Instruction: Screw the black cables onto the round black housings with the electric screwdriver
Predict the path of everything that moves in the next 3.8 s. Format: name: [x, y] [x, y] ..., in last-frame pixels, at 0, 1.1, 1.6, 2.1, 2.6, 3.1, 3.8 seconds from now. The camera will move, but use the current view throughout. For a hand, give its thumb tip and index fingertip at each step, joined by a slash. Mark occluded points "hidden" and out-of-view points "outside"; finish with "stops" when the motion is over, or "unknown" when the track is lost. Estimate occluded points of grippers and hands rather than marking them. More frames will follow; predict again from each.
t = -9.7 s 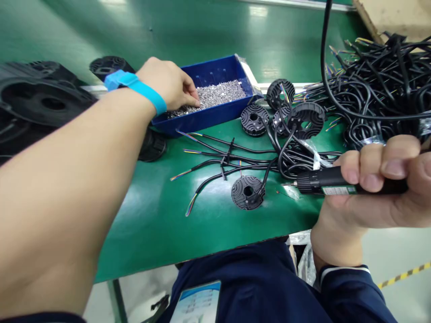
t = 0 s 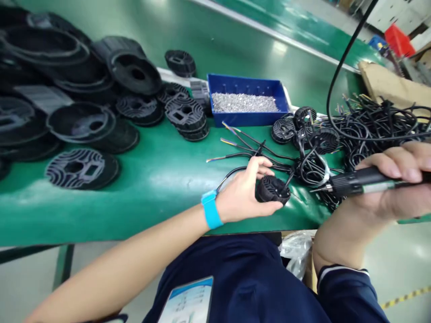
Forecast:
black electric screwdriver: [384, 179] [416, 171] [407, 173] [412, 165] [368, 162] [334, 178] [349, 203]
round black housing with attached cable: [272, 189] [288, 101] [310, 112] stops
black cable with clip: [244, 168] [244, 168] [244, 168] [244, 168] [244, 168] [263, 168] [257, 174]
left hand: [280, 206]/[271, 167] [279, 116]/[281, 118] [280, 123]/[280, 121] [250, 142]/[250, 140] [240, 125]/[242, 122] [244, 164]/[242, 162] [240, 169]/[234, 169]
right hand: outside outside/[428, 149] [424, 164]/[426, 148] [400, 166]/[402, 145] [340, 168]/[338, 146] [308, 183]/[306, 165] [326, 205]/[324, 185]

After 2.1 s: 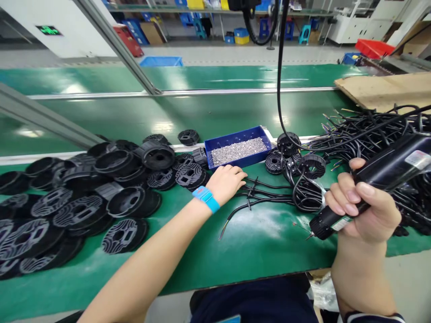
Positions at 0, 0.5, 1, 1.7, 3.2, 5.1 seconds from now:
black electric screwdriver: [370, 184] [331, 188] [312, 207] [344, 230] [295, 206] [287, 209]
round black housing: [189, 174] [189, 174] [189, 174] [189, 174] [203, 241] [246, 234]
black cable with clip: [256, 202] [256, 202] [263, 202] [260, 208] [278, 209] [276, 215]
left hand: [245, 180]/[246, 178] [230, 172]/[233, 167] [237, 206]/[238, 203] [237, 209]/[234, 210] [217, 253]/[186, 224] [261, 258]/[254, 216]
right hand: [358, 187]/[356, 166] [307, 200]/[304, 176] [289, 218]/[287, 197] [319, 236]/[316, 213] [272, 218]/[278, 206] [279, 226]/[282, 213]

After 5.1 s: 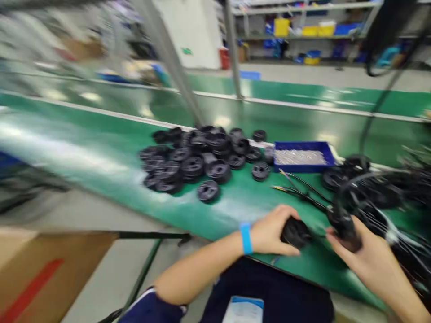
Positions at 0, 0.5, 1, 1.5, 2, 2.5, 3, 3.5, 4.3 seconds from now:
black electric screwdriver: [345, 229] [337, 237] [331, 237] [337, 233] [331, 259] [329, 245] [335, 243] [330, 241] outside
round black housing: [295, 233] [310, 242] [312, 242] [320, 247] [330, 241] [318, 250] [324, 249] [319, 248] [324, 232]
black cable with clip: [321, 233] [307, 263] [304, 253] [324, 263] [323, 266] [324, 265] [326, 265] [328, 260] [329, 236]
left hand: [305, 262]/[304, 222] [303, 259]/[317, 232] [303, 248]/[315, 233] [316, 257]/[317, 242] [323, 250]/[325, 247] [322, 253]/[324, 247] [323, 261]/[322, 248] [319, 258]/[315, 249] [325, 244]/[322, 237]
right hand: [334, 241]/[336, 231] [335, 252]/[332, 235] [336, 252]/[328, 229] [335, 249]/[334, 231] [332, 267]/[336, 250] [328, 263]/[334, 241] [330, 268]/[340, 216] [327, 263]/[335, 210] outside

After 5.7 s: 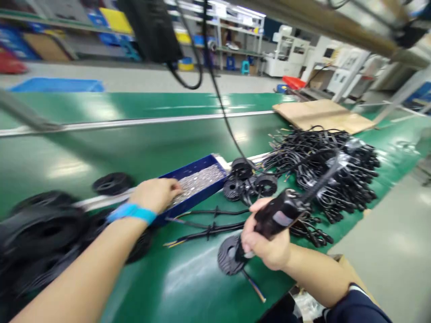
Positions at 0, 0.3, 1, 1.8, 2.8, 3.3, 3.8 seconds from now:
black electric screwdriver: [271, 220] [270, 224] [287, 221] [232, 226] [222, 238] [217, 244] [217, 254]
round black housing: [230, 255] [230, 255] [227, 255] [218, 260] [218, 265] [221, 258] [221, 257]
black cable with clip: [244, 272] [244, 272] [237, 248] [226, 276] [228, 280] [231, 282] [231, 284]
right hand: [243, 237]/[252, 212] [240, 250]/[245, 212] [272, 221]/[279, 204] [210, 239]/[223, 212] unknown

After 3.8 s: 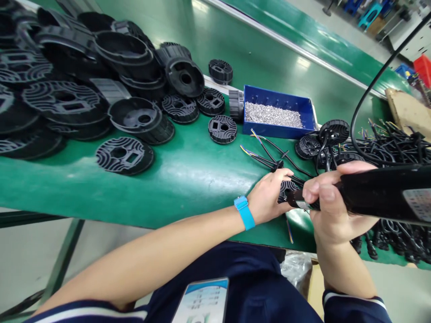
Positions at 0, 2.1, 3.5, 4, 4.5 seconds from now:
black electric screwdriver: [370, 193] [383, 207] hidden [412, 258] [410, 249]
round black housing: [288, 192] [302, 191] [302, 191] [302, 191] [291, 196]
black cable with clip: [287, 215] [318, 191] [318, 191] [318, 191] [296, 195]
left hand: [295, 204]/[294, 179] [285, 106]/[263, 105] [305, 211]/[319, 205] [299, 208]/[319, 206] [285, 213]/[290, 196]
right hand: [314, 186]/[334, 173] outside/[420, 195] unknown

